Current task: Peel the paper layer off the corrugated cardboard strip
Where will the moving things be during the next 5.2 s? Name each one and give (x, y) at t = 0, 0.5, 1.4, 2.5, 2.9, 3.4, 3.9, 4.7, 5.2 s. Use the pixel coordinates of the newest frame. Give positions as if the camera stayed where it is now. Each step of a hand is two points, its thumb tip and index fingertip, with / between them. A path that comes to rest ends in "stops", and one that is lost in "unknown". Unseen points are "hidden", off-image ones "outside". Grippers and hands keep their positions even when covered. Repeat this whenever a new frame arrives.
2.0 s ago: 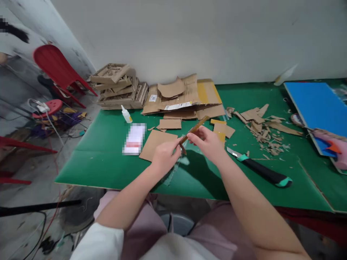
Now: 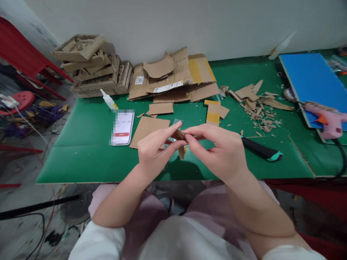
yellow-taped cardboard strip: (182, 142) (179, 137) (179, 132) (179, 126) (176, 124) (177, 125) (172, 124) (163, 115) (160, 115)
left hand: (185, 141)/(188, 123) (180, 139)/(186, 125) (178, 139)/(187, 128) (179, 139)/(187, 129) (177, 139)/(186, 131) (178, 140)/(188, 131) (178, 141)/(188, 133) (169, 131)/(158, 102) (169, 133)/(155, 103)
right hand: (188, 135)/(181, 139) (187, 137)/(181, 141) (186, 138)/(181, 140) (187, 139)/(182, 140) (186, 138)/(182, 140) (188, 137)/(183, 142) (187, 137)/(182, 142) (179, 140)/(175, 140) (178, 144)/(174, 143)

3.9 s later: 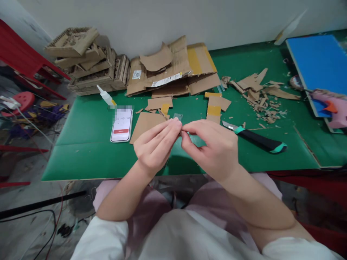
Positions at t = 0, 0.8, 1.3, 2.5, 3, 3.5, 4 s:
yellow-taped cardboard strip: (169, 118) (159, 108) (156, 108) (155, 102) (155, 103) (153, 97) (156, 102)
left hand: (176, 135)/(186, 126) (166, 125)/(154, 95) (167, 127)/(151, 96) (173, 128)/(149, 99) (173, 127)/(151, 98) (174, 132)/(144, 96) (173, 130)/(152, 98)
right hand: (185, 131)/(180, 136) (178, 134)/(173, 134) (176, 138)/(172, 137) (177, 137)/(172, 138) (179, 136)/(175, 138) (177, 137)/(172, 134) (182, 135)/(171, 135)

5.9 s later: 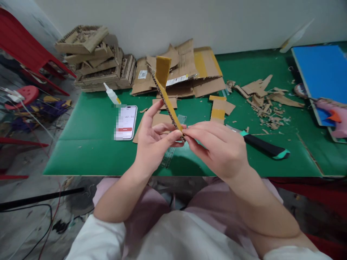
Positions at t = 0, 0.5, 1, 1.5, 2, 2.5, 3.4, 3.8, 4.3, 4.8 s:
yellow-taped cardboard strip: (167, 103) (194, 88) (193, 94) (184, 96) (196, 93) (197, 100) (200, 128) (188, 126) (194, 138) (194, 140)
left hand: (183, 130)/(163, 101) (140, 113)/(123, 100) (143, 111)/(122, 94) (197, 129)/(194, 138) (186, 131)/(185, 140) (191, 133)/(188, 146) (182, 124)/(185, 135) (191, 131)/(188, 120) (195, 137)/(195, 125) (196, 138)/(195, 126)
right hand: (188, 137)/(183, 138) (214, 120)/(209, 121) (213, 124)/(209, 125) (199, 127)/(195, 128) (194, 132)/(190, 132) (200, 129)/(197, 133) (195, 134)/(197, 131) (193, 131)/(190, 130) (194, 133)/(192, 136) (196, 132)/(193, 136)

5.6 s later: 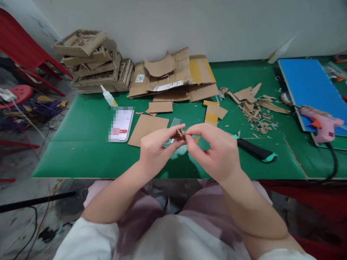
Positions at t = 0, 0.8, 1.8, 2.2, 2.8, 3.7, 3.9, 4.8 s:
yellow-taped cardboard strip: (182, 135) (180, 134) (180, 131) (179, 126) (178, 119) (178, 117) (182, 118) (175, 120)
left hand: (186, 139)/(188, 128) (178, 136)/(186, 127) (175, 137)/(183, 126) (174, 137)/(183, 129) (176, 138)/(186, 129) (178, 136)/(185, 125) (181, 135)/(174, 140) (177, 135)/(175, 146)
right hand: (191, 134)/(184, 140) (186, 137)/(181, 140) (185, 137)/(178, 136) (185, 136)/(179, 136) (186, 136)/(182, 134) (190, 134)/(183, 136) (190, 131)/(185, 131) (182, 135)/(176, 130)

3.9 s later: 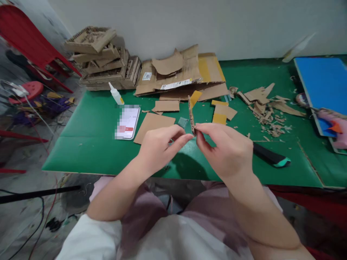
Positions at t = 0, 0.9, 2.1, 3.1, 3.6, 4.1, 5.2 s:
yellow-taped cardboard strip: (192, 117) (184, 119) (181, 120) (181, 119) (181, 109) (174, 112) (179, 115)
left hand: (191, 134)/(183, 140) (186, 134)/(183, 145) (185, 137)/(181, 147) (187, 134)/(188, 138) (186, 125)/(185, 118) (185, 123)/(185, 123) (188, 128)/(190, 128)
right hand: (200, 131)/(195, 130) (191, 135)/(185, 129) (191, 133)/(188, 132) (195, 133)/(189, 130) (193, 133)/(187, 129) (191, 134)/(185, 130) (192, 137)/(187, 138)

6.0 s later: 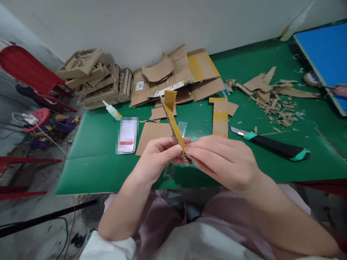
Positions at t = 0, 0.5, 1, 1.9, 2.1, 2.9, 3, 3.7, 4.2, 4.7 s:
left hand: (185, 145)/(188, 141) (182, 139)/(186, 134) (176, 134)/(179, 133) (178, 135)/(183, 134) (177, 135)/(183, 134) (179, 135)/(182, 134) (178, 134)/(182, 134) (178, 135)/(181, 134) (178, 136)/(183, 134) (178, 137)/(184, 134)
right hand: (192, 156)/(188, 156) (189, 150)/(188, 156) (190, 148)/(182, 146) (191, 147)/(187, 151) (191, 148)/(185, 149) (190, 145)/(187, 150) (190, 146)/(187, 150) (189, 146)/(185, 149) stops

